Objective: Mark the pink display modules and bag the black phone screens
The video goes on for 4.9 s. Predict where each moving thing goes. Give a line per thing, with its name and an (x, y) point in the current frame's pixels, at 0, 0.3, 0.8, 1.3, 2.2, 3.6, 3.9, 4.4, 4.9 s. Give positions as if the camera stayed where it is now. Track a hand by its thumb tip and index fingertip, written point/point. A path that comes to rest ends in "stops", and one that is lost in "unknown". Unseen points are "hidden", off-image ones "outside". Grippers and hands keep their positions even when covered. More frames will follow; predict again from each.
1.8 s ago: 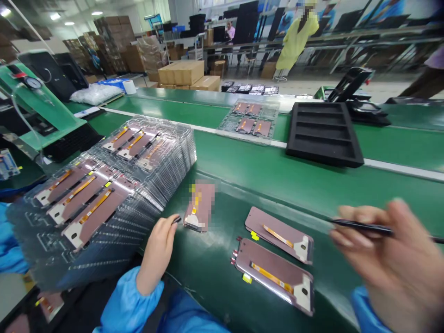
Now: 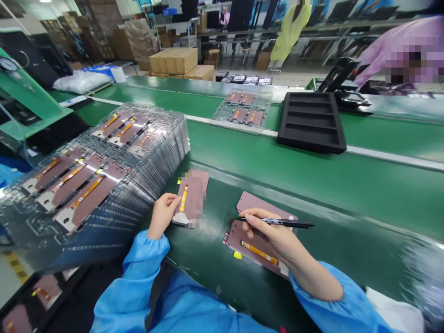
black marker pen: (276, 222) (273, 226) (256, 259) (238, 247) (230, 251) (239, 257) (261, 256) (253, 255) (240, 250)
pink display module: (187, 200) (184, 197) (207, 265) (206, 261) (199, 261) (198, 262) (198, 262) hidden hidden
pink display module: hidden hidden (195, 194) (195, 194) (195, 194) (192, 193) (188, 221) (200, 255) (201, 256)
left hand: (182, 196)/(179, 199) (179, 195)/(177, 198) (197, 267)/(195, 269) (203, 262)/(197, 261) (195, 255)/(205, 246) (186, 195)/(181, 198) (181, 226)/(177, 209) (191, 263)/(189, 246) (196, 250)/(201, 239)
right hand: (246, 217)/(240, 218) (244, 218)/(236, 219) (221, 250)/(224, 256) (211, 237)/(213, 233) (205, 240)/(211, 248) (214, 243)/(218, 248) (231, 237)/(235, 243) (223, 242)/(228, 249) (213, 239)/(218, 246)

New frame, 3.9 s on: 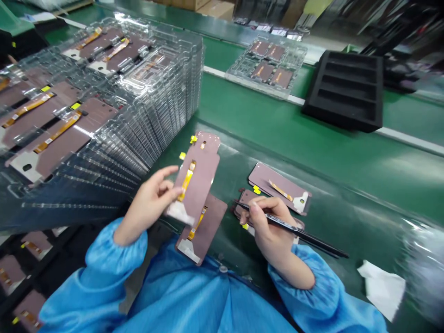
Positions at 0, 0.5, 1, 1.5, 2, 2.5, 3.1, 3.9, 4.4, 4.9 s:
black marker pen: (290, 228) (270, 226) (253, 220) (241, 217) (243, 218) (255, 224) (268, 223) (289, 221) (265, 221) (245, 218)
pink display module: (193, 185) (202, 223) (204, 224) (202, 224) (202, 223) (203, 226) (203, 226) hidden hidden hidden
pink display module: hidden (203, 157) (203, 157) (203, 157) (203, 157) (203, 157) (196, 154) (206, 223) stops
left hand: (185, 190)/(180, 172) (192, 230)/(190, 213) (199, 217)/(205, 206) (204, 214)/(208, 203) (204, 214)/(208, 203) (197, 160)/(191, 156) (193, 156)/(185, 156) (198, 224)/(195, 203) (200, 224)/(205, 217) (204, 215)/(209, 206)
right hand: (249, 205)/(252, 212) (233, 211)/(237, 218) (221, 207)/(225, 214) (213, 205)/(217, 212) (215, 206)/(218, 212) (224, 207)/(229, 213) (232, 205)/(236, 211) (250, 201)/(254, 211) (230, 207)/(234, 216) (215, 207)/(221, 215)

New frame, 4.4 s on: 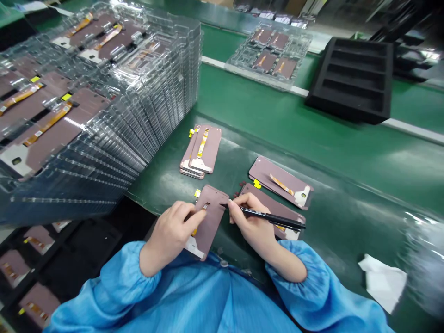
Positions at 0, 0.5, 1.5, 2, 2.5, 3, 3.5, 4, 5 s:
black marker pen: (264, 216) (243, 212) (259, 219) (264, 216) (304, 227) (260, 215) (240, 213) (239, 213) (277, 215)
pink display module: (206, 149) (206, 149) (206, 149) (198, 143) (203, 222) stops
left hand: (197, 219)/(203, 212) (202, 210)/(207, 201) (195, 168)/(190, 160) (190, 142)/(188, 145) (189, 223)/(192, 214) (198, 217)/(205, 207) (202, 212)/(206, 202) (203, 212)/(207, 203) (191, 153)/(190, 146)
right hand: (228, 202)/(232, 211) (213, 202)/(219, 209) (225, 203)/(229, 209) (229, 200)/(233, 206) (256, 203)/(259, 210) (225, 202)/(230, 211) (210, 203)/(215, 210) (209, 203)/(214, 210) (239, 197)/(242, 204)

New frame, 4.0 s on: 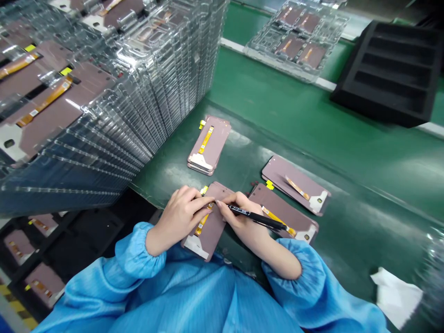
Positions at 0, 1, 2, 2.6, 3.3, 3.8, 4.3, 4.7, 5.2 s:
black marker pen: (251, 216) (299, 222) (257, 218) (254, 217) (274, 221) (274, 218) (316, 227) (283, 219) (256, 218)
pink display module: (210, 143) (205, 140) (208, 222) (209, 222) (208, 224) (208, 224) (208, 224) hidden hidden
pink display module: hidden hidden (213, 142) (213, 142) (213, 142) (213, 137) (217, 175) (212, 224) (210, 225)
left hand: (210, 210)/(214, 201) (204, 146)/(202, 138) (211, 209)/(215, 199) (211, 209)/(215, 199) (208, 150)/(195, 140) (206, 146)/(194, 131) (206, 180)/(201, 154) (201, 237)/(196, 217) (210, 209)/(214, 199)
right hand: (218, 202)/(223, 210) (254, 198)/(256, 205) (223, 204)/(227, 212) (220, 203)/(224, 210) (237, 202)/(241, 209) (239, 201)/(240, 208) (272, 197)/(270, 206) (244, 201)/(245, 211) (221, 204)/(226, 213)

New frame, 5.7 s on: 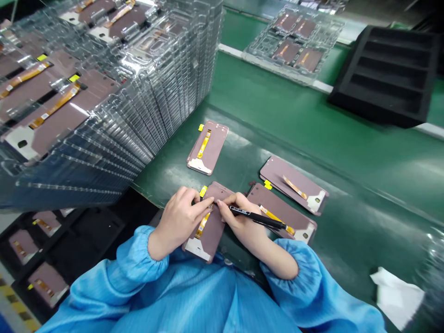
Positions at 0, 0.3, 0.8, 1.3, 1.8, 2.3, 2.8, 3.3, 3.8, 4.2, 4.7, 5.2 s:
black marker pen: (251, 216) (262, 216) (270, 218) (271, 216) (300, 220) (282, 217) (261, 220) (251, 218) (264, 220) (267, 224) (266, 222) (267, 219)
pink display module: (208, 147) (208, 147) (208, 147) (210, 137) (208, 158) (212, 226) (209, 227) stops
pink display module: hidden hidden hidden hidden hidden (202, 138) (202, 138) (202, 138) (202, 138) (203, 134) (216, 121) (225, 107)
left hand: (209, 208)/(213, 198) (206, 197)/(210, 188) (205, 150)/(190, 140) (210, 153)/(199, 130) (204, 149)/(204, 149) (205, 226)/(198, 208) (206, 215)/(211, 205) (206, 213)/(211, 203) (204, 204)/(208, 193) (209, 147)/(197, 125) (222, 131)/(216, 113) (238, 111)/(233, 73)
right hand: (218, 202)/(223, 211) (228, 200)/(232, 210) (236, 200)/(238, 209) (237, 198)/(239, 207) (259, 195)/(259, 204) (243, 198)/(246, 210) (225, 205)/(229, 215) (217, 206)/(221, 214) (229, 203)/(233, 213) (233, 204)/(236, 212) (234, 204)/(236, 212) (237, 200)/(238, 210)

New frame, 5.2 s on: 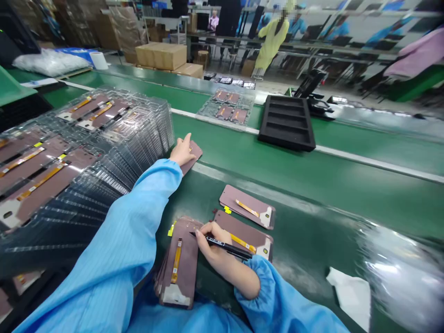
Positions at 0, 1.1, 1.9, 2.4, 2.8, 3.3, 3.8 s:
black marker pen: (222, 244) (222, 248) (216, 254) (225, 243) (215, 238) (296, 278) outside
small black pen cap: hidden hidden (170, 239) (169, 239) (184, 237) (212, 233) (252, 228)
pink display module: (187, 157) (181, 271) (182, 267) (182, 270) (186, 267) stops
left hand: (197, 159)/(189, 135) (187, 253)/(186, 230) (183, 250)/(188, 242) (183, 250)/(188, 241) (192, 230)/(198, 216) unknown
right hand: (198, 232)/(201, 240) (196, 238)/(200, 248) (190, 245)/(196, 254) (200, 233)/(205, 245) (201, 253)/(218, 270) (224, 262)/(240, 271) outside

